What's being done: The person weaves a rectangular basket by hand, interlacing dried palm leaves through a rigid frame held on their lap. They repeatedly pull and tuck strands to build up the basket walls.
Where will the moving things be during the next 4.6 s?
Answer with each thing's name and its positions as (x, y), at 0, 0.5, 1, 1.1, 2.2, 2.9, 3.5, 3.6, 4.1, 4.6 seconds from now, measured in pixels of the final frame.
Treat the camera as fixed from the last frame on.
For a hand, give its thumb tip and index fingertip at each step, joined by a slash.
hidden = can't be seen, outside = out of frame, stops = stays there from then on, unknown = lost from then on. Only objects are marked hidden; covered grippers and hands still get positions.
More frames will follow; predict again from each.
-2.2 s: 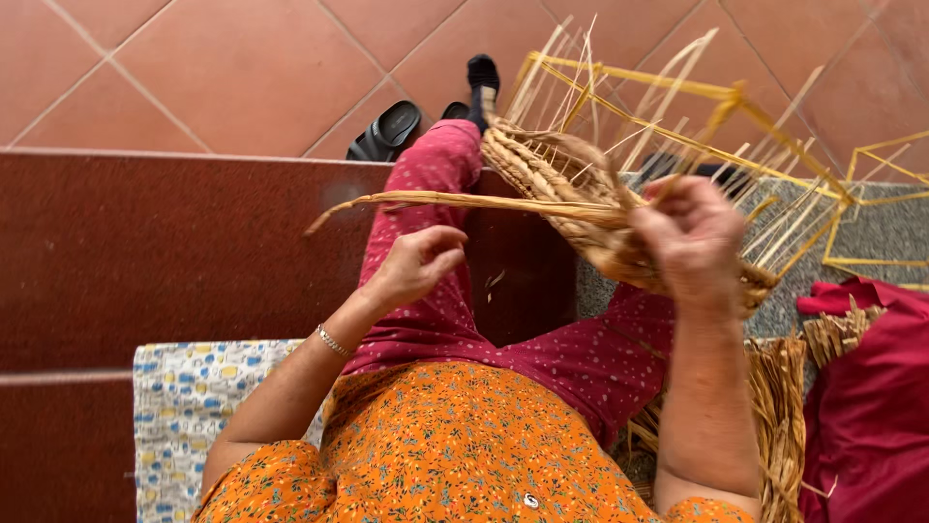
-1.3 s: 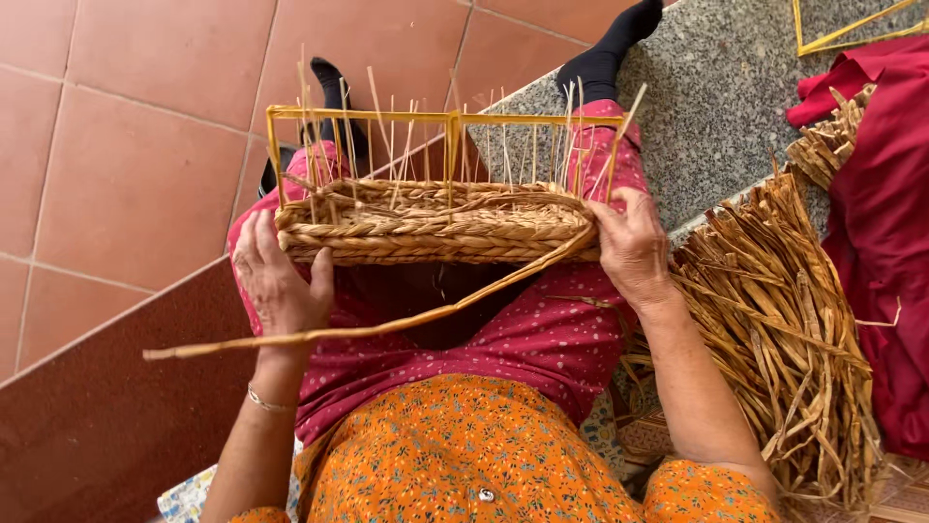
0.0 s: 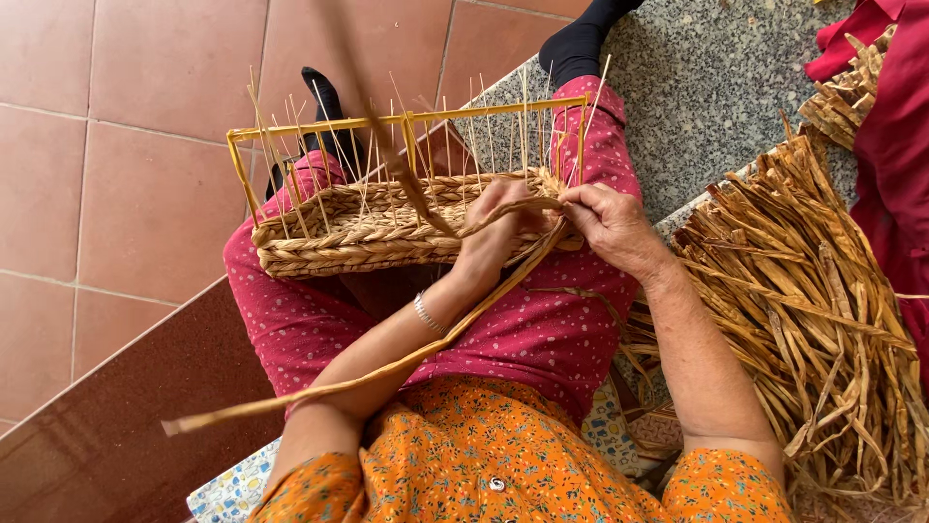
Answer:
dried palm leaf strand: (399, 365) (453, 402) (396, 369) (373, 314) (396, 154) (395, 160) (312, 196) (335, 200) (347, 263) (347, 265)
left hand: (520, 189)/(534, 201) (501, 241)/(493, 226) (534, 280)/(539, 257) (510, 241)/(516, 227) (501, 254)/(508, 250) (535, 191)/(525, 182) (489, 241)/(494, 207) (469, 221)/(469, 214) (480, 268)/(467, 246) (468, 232)/(475, 219)
right hand: (565, 210)/(557, 204) (550, 222)/(552, 215) (546, 207)/(534, 199) (556, 228)/(539, 210) (552, 228)/(541, 218) (550, 225)/(541, 214) (531, 231)/(526, 224) (529, 228)/(532, 224) (533, 201)/(542, 179) (522, 238)/(514, 220)

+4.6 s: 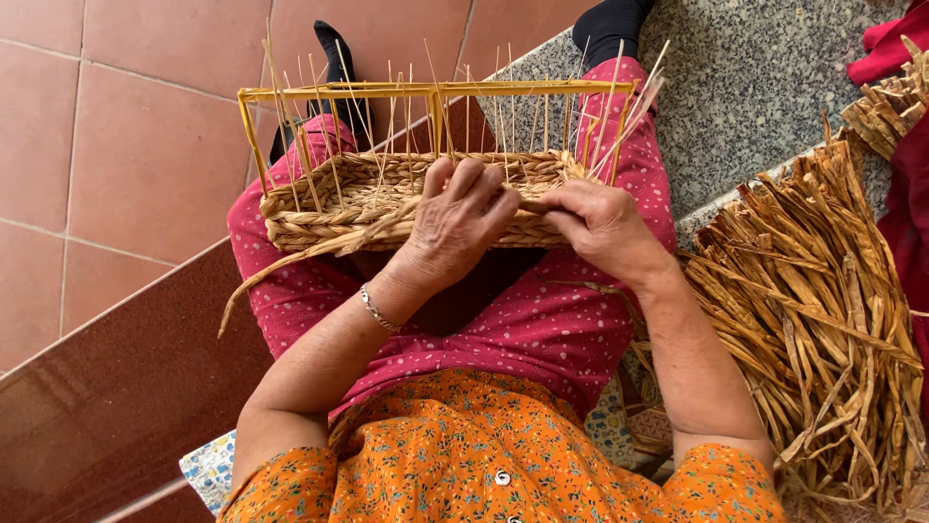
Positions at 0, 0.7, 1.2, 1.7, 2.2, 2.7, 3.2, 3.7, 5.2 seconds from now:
woven basket on yellow frame: (428, 186) (431, 187) (433, 188) (436, 183) (438, 186) (443, 186) stops
dried palm leaf strand: (363, 237) (386, 311) (454, 337) (453, 324) (425, 287) (454, 300) (401, 292) (360, 264) (375, 308)
left hand: (491, 211)/(501, 198) (501, 211)/(514, 215) (456, 220)/(461, 221) (462, 281)/(493, 237) (496, 216)/(499, 190) (519, 188)/(508, 192) (503, 271)/(503, 224) (323, 228)/(313, 231) (466, 191)/(485, 206)
right hand: (548, 222)/(542, 202) (547, 204)/(542, 196) (537, 212)/(542, 211) (542, 187)/(546, 159) (534, 211)/(526, 199) (542, 209)/(533, 198) (517, 213)/(510, 208) (523, 186)/(534, 187) (512, 205)/(505, 196)

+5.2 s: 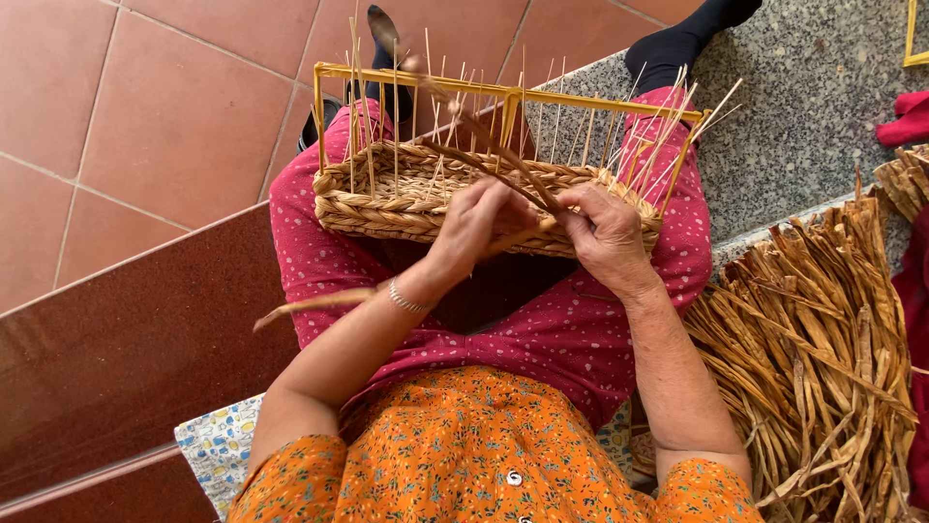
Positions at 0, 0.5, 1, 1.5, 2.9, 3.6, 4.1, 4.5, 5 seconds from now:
woven basket on yellow frame: (486, 183) (490, 186) (496, 182) (482, 176) (502, 177) (502, 177) (502, 177) (505, 180) (496, 176)
dried palm leaf strand: (392, 291) (459, 287) (423, 286) (423, 286) (423, 286) (423, 286) (423, 286) (426, 292) (539, 233)
dried palm leaf strand: hidden hidden hidden (850, 370) (640, 319) (541, 297) (486, 280) (125, 266) (408, 224)
left hand: (517, 190)/(532, 208) (495, 209)/(495, 205) (469, 229)/(459, 218) (455, 217)/(451, 211) (586, 276)/(605, 265) (468, 208)/(501, 192) (366, 177)/(396, 158) (93, 185)/(70, 151) (521, 219)/(520, 204)
right hand: (560, 211)/(556, 201) (549, 210)/(550, 208) (594, 218)/(607, 199) (742, 308)/(755, 299) (599, 308)/(603, 296) (559, 311)/(558, 307) (523, 315)/(518, 295) (571, 236)/(574, 222) (556, 215)/(564, 215)

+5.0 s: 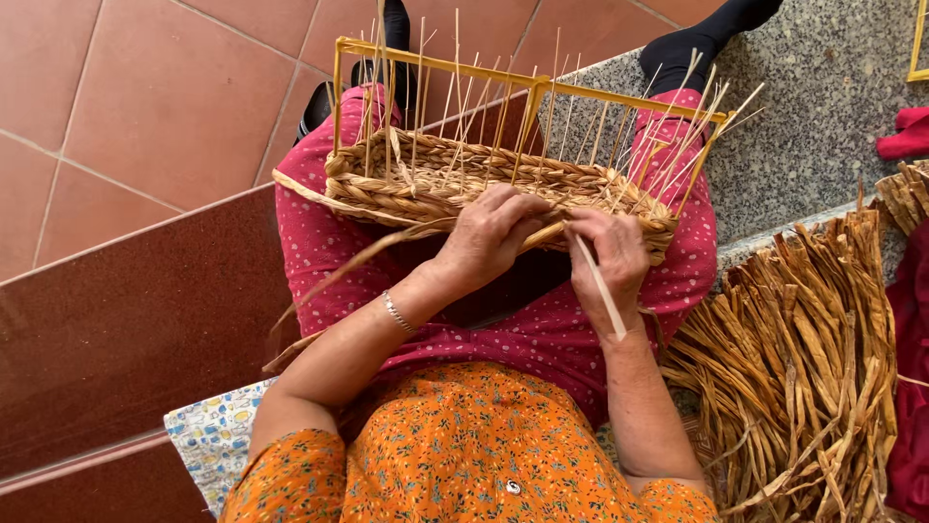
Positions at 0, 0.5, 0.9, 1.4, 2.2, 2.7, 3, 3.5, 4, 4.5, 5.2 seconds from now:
woven basket on yellow frame: (505, 177) (502, 177) (506, 179) (507, 181) (514, 187) (511, 186) (511, 188) stops
dried palm leaf strand: (540, 235) (479, 253) (434, 267) (401, 163) (363, 200) hidden hidden hidden hidden hidden hidden
dried palm leaf strand: (414, 222) (407, 213) (397, 214) (395, 218) (371, 241) (371, 238) (373, 214) (410, 126) (406, 160) (406, 160) (526, 158)
left hand: (531, 224)/(532, 209) (548, 234)/(542, 215) (469, 253)/(469, 244) (528, 186)/(524, 177) (462, 205)/(466, 205) (484, 245)/(483, 236) (464, 206)/(450, 206) (500, 211)/(502, 201) (508, 187)/(526, 182) (504, 192)/(511, 172) (485, 219)/(489, 188)
right hand: (565, 222)/(573, 223) (567, 206)/(574, 204) (565, 201)/(553, 187) (564, 217)/(559, 204) (543, 202)/(548, 206) (534, 188)/(521, 181) (522, 243)/(517, 213) (527, 192)/(543, 170) (519, 212)/(517, 217) (518, 189)/(537, 158) (536, 186)/(535, 178)

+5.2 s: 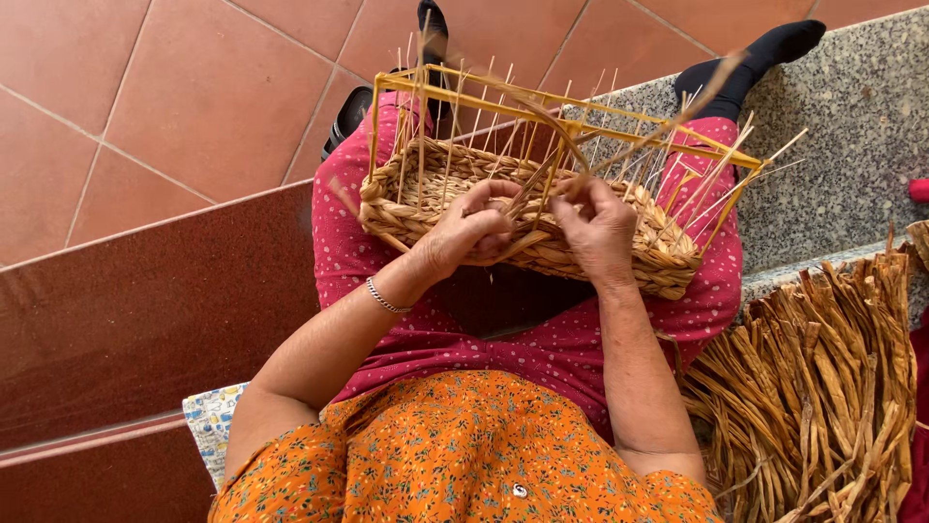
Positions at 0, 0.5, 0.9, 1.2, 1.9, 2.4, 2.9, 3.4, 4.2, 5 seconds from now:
woven basket on yellow frame: (537, 200) (546, 197) (551, 193) (555, 195) (564, 198) (567, 198) (566, 197) (569, 199) (566, 197) (561, 195)
dried palm leaf strand: (559, 167) (569, 171) (541, 172) (558, 173) (409, 210) (444, 202) (431, 209) (423, 226) (405, 235) (431, 145)
left hand: (512, 223)/(519, 193) (479, 213)/(484, 207) (476, 220)/(478, 233) (486, 251)/(489, 254) (305, 187)/(295, 175) (362, 283)/(297, 231) (498, 302)/(508, 293) (542, 209)/(537, 210) (478, 250)/(484, 237) (497, 216)/(495, 211)
right hand: (566, 195)/(566, 187) (707, 242)/(735, 228) (642, 253)/(730, 214) (648, 254)/(740, 212) (611, 246)/(617, 236) (554, 245)/(551, 213) (562, 216)/(561, 211) (561, 220)/(558, 209) (541, 202)/(539, 184) (535, 220)/(535, 215)

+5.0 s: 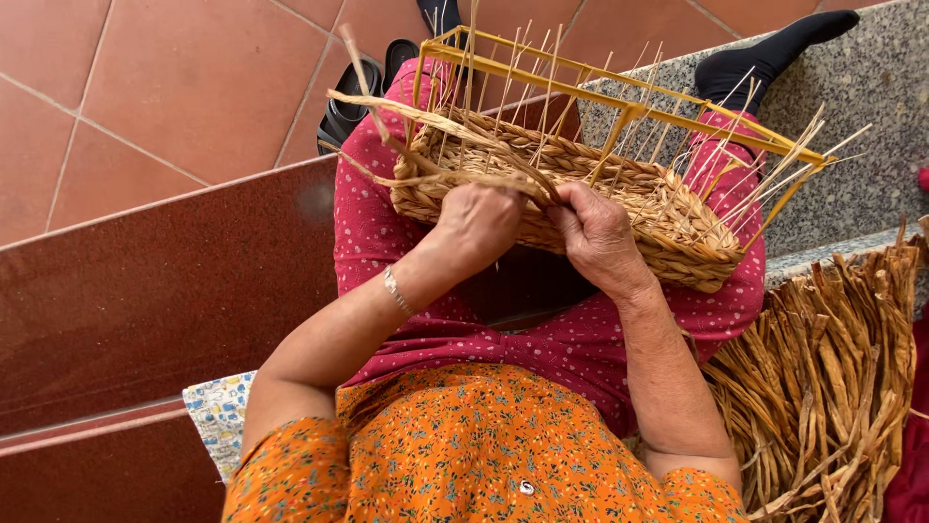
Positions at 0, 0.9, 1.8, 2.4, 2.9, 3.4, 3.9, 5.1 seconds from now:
left hand: (507, 203)/(506, 196) (498, 204)/(502, 170) (467, 197)/(472, 184) (516, 193)/(506, 192) (450, 194)/(458, 177) (450, 238)/(452, 221) (420, 223)/(429, 212) (464, 185)/(473, 167)
right hand: (550, 208)/(550, 203) (537, 210)/(537, 203) (531, 214)/(528, 194) (542, 200)/(534, 188) (519, 205)/(517, 196) (512, 193)/(496, 177) (504, 197)/(504, 189) (497, 201)/(504, 198)

